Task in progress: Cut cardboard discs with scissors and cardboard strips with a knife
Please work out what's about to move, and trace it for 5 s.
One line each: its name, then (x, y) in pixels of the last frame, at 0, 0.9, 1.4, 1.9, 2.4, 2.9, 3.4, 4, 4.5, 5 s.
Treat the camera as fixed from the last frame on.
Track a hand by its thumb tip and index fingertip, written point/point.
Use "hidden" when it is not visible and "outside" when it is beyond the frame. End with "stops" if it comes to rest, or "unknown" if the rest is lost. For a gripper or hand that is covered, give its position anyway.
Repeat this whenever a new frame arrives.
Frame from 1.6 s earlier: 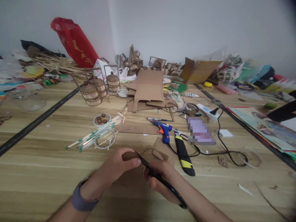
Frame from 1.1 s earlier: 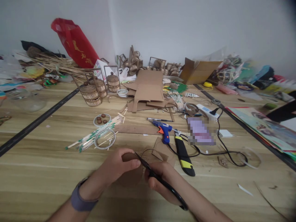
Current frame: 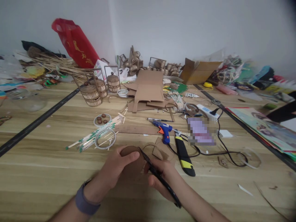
thin curled cardboard offcut: (151, 146) (150, 150) (150, 153) (150, 154) (149, 153) (147, 151) (147, 151) (149, 147) stops
left hand: (141, 153)/(141, 150) (141, 156)/(140, 152) (140, 157)/(139, 152) (139, 158)/(138, 153) (142, 162)/(142, 158) (142, 162)/(140, 157) (142, 164)/(140, 159) (140, 155)/(138, 147) (142, 156)/(138, 153) (144, 163)/(141, 158)
right hand: (148, 182)/(147, 177) (152, 178)/(148, 182) (151, 178)/(150, 183) (150, 180)/(151, 184) (150, 179)/(148, 182) (150, 181)/(151, 183) (148, 181)/(153, 184) (150, 179)/(140, 167) (140, 188)/(145, 170) (137, 195)/(148, 170)

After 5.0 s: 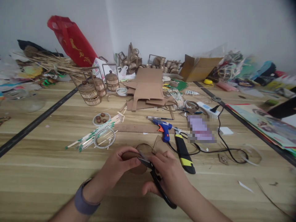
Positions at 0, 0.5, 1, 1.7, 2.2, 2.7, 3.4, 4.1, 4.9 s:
black scissors: (156, 177) (155, 176) (155, 175) (155, 173) (155, 174) (154, 173) (155, 173) (157, 170) (155, 173)
right hand: (136, 194)/(147, 168) (133, 187)/(146, 163) (134, 183)/(148, 163) (135, 181)/(149, 163) (134, 181)/(150, 165) (134, 183)/(150, 163) (135, 180)/(150, 165) (136, 182)/(151, 166) (135, 187)/(149, 167)

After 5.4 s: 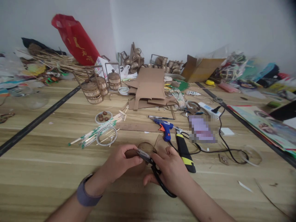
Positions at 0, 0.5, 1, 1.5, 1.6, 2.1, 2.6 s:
black scissors: (156, 170) (159, 168) (160, 169) (157, 168) (157, 168) (156, 169) (161, 155)
brown cardboard disc: (135, 160) (136, 158) (137, 155) (137, 160) (137, 160) (136, 160) (134, 149)
thin curled cardboard offcut: (148, 143) (148, 143) (147, 143) (148, 143) (148, 143) (148, 143) (148, 152)
left hand: (143, 158)/(139, 159) (141, 157)/(142, 153) (143, 155)/(142, 150) (142, 159)/(145, 156) (142, 159)/(145, 156) (141, 159)/(144, 157) (133, 140)/(134, 138)
right hand: (139, 176)/(152, 162) (141, 166)/(149, 163) (145, 164)/(150, 164) (140, 173)/(149, 156) (139, 173)/(150, 158) (140, 171)/(151, 160) (149, 156)/(155, 147)

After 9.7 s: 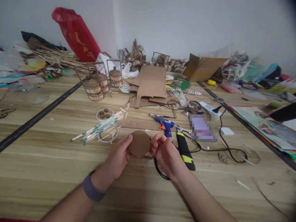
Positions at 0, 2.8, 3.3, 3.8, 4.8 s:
brown cardboard disc: (139, 144) (127, 149) stops
black and yellow utility knife: (185, 151) (185, 151) (185, 151) (182, 147) (196, 146)
thin curled cardboard offcut: (148, 156) (148, 156) (148, 156) (148, 154) (147, 149)

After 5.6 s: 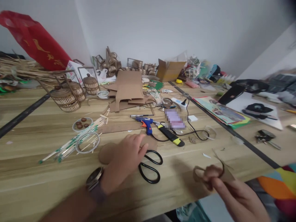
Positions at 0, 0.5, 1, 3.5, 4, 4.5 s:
black scissors: (149, 163) (149, 163) (149, 163) (140, 141) (141, 143) (140, 143)
thin curled cardboard offcut: (210, 173) outside hidden hidden hidden hidden
squarish cardboard piece: (150, 144) (145, 139) (140, 134) hidden hidden hidden
left hand: (145, 144)/(146, 139) (151, 142)/(143, 131) (139, 132)/(138, 132) unknown
right hand: (205, 179)/(201, 183) outside (195, 221)/(194, 221) (129, 149)/(128, 144) (132, 149)/(129, 146) (126, 145)/(128, 143)

